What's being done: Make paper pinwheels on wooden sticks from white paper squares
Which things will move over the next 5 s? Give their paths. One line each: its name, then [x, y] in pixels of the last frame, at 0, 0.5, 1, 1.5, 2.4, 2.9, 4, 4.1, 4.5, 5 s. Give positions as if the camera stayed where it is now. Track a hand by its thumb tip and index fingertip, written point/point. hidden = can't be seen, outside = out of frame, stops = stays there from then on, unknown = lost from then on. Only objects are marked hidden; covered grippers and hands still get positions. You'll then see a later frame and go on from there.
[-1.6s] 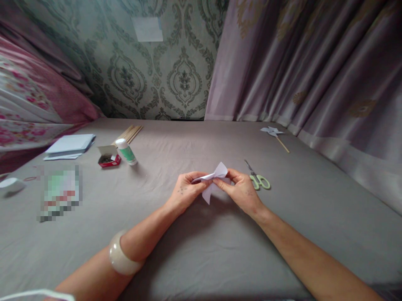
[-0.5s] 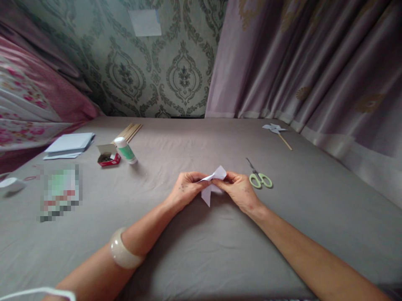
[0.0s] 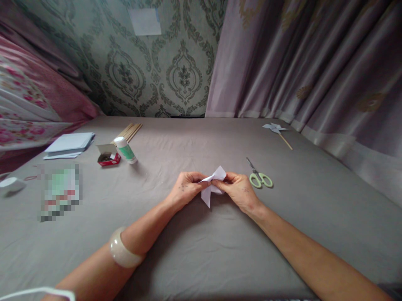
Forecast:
white paper pinwheel head: [212, 181] [211, 182] [212, 182] [211, 179] [214, 178] [219, 171] [216, 173] stops
left hand: [214, 182]/[213, 184] [214, 184]/[213, 185] [214, 183]/[213, 185] [212, 178]/[211, 179] [215, 181]/[215, 178] [196, 165]/[196, 169] unknown
right hand: [210, 181]/[211, 179] [210, 182]/[210, 180] [210, 182]/[210, 181] [211, 177]/[211, 176] [213, 178]/[210, 176] [218, 171]/[218, 168] [215, 172]/[215, 173] stops

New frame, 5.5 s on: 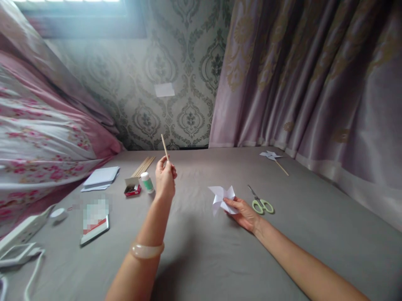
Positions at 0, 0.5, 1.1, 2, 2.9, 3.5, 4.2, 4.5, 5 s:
white paper pinwheel head: [223, 199] [232, 174] [219, 150] [219, 160] [228, 163] stops
wooden stick: [168, 158] [190, 174] [197, 176] [204, 168] [204, 184] [207, 182] [206, 183] [213, 163] [214, 163]
left hand: [172, 159]/[169, 157] [193, 167]/[193, 166] [200, 160]/[201, 158] [208, 158]/[211, 161] [212, 162]/[213, 157] [217, 162]/[216, 157] stops
right hand: [223, 200]/[223, 198] [231, 178]/[234, 178] [215, 153]/[217, 155] [211, 160]/[214, 164] [217, 155]/[219, 163] [217, 156]/[219, 164] [214, 158]/[220, 163] [216, 156]/[220, 165] [219, 156]/[222, 166]

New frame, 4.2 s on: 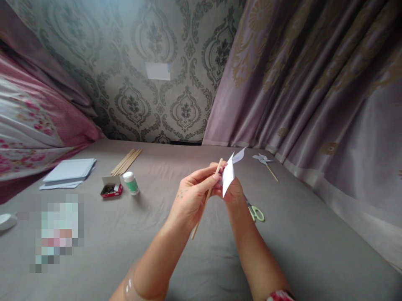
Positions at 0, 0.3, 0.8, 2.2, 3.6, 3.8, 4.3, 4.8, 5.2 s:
white paper pinwheel head: [229, 171] [229, 172] [229, 173] [210, 160] [213, 164] [210, 163] [200, 159] [203, 159] [204, 159]
wooden stick: [207, 199] [216, 174] [217, 174] [200, 190] [207, 188] [203, 187] [195, 184] stops
left hand: [226, 175]/[221, 168] [224, 176]/[221, 168] [225, 177]/[222, 168] [211, 174]/[206, 174] [212, 200]/[209, 198] [208, 197]/[206, 199] [201, 193]/[200, 193] stops
right hand: [215, 166]/[221, 171] [219, 164]/[221, 173] [223, 166]/[224, 176] [210, 162]/[209, 162] [212, 164]/[211, 165] [219, 161]/[213, 162] [205, 187]/[196, 188] [208, 200]/[192, 201] [213, 207]/[199, 211]

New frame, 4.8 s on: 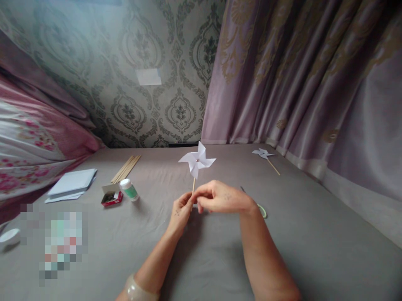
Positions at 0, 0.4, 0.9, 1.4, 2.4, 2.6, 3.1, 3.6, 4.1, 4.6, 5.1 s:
white paper pinwheel head: [198, 161] [199, 160] [208, 160] [212, 162] [208, 159] [208, 160] [208, 160] [204, 160] [204, 160] [198, 157] [165, 161]
wooden stick: [193, 186] [194, 185] [197, 181] [199, 183] [199, 184] [200, 184] [200, 186] [198, 184] [198, 184] [194, 182] [179, 180]
left hand: [199, 196]/[200, 195] [200, 196]/[200, 195] [197, 196]/[197, 192] [199, 197]/[200, 193] [199, 195]/[202, 193] [199, 195]/[202, 193] [202, 196]/[204, 194] [200, 195]/[202, 194] [200, 195]/[202, 194] [198, 193]/[199, 191] [190, 187]/[188, 187]
right hand: [203, 202]/[188, 203] [210, 209]/[196, 214] [218, 165]/[215, 165] [222, 161]/[220, 151] [218, 166]/[217, 171] [217, 168]/[219, 177] [197, 181]/[203, 191] [209, 184]/[208, 194] [207, 188]/[201, 192] [201, 207]/[204, 216] [189, 193]/[188, 195]

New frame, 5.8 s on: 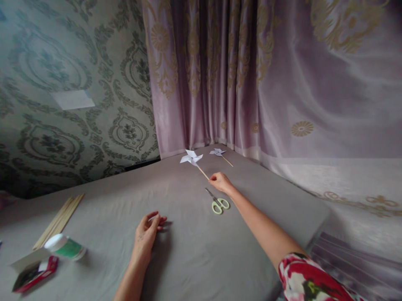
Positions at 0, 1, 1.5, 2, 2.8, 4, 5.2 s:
white paper pinwheel head: [192, 158] [203, 160] [203, 157] [204, 154] [204, 154] [204, 154] [204, 157]
wooden stick: [203, 172] [210, 169] [209, 167] [209, 163] [209, 163] [209, 164] [210, 167]
left hand: [163, 212]/[159, 212] [164, 212]/[162, 213] [164, 212]/[162, 213] [165, 212]/[161, 213] [164, 211]/[161, 213] [163, 212]/[162, 213] [165, 217]/[165, 218]
right hand: [210, 181]/[209, 182] [215, 176]/[216, 176] [214, 173]/[214, 175] [211, 169]/[214, 170] [213, 168]/[213, 170] [213, 169]/[213, 170] [219, 208]/[218, 207]

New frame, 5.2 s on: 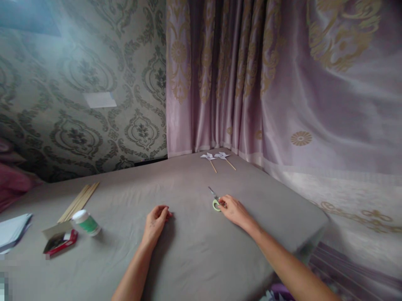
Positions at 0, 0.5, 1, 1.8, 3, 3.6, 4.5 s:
left hand: [171, 206]/[170, 208] [175, 216]/[178, 208] [184, 226]/[188, 225] [140, 248]/[145, 246] outside [2, 248]/outside outside
right hand: [220, 205]/[218, 205] [218, 206]/[219, 203] [182, 225]/[176, 219] [135, 262]/[132, 241] [152, 245]/[150, 249] stops

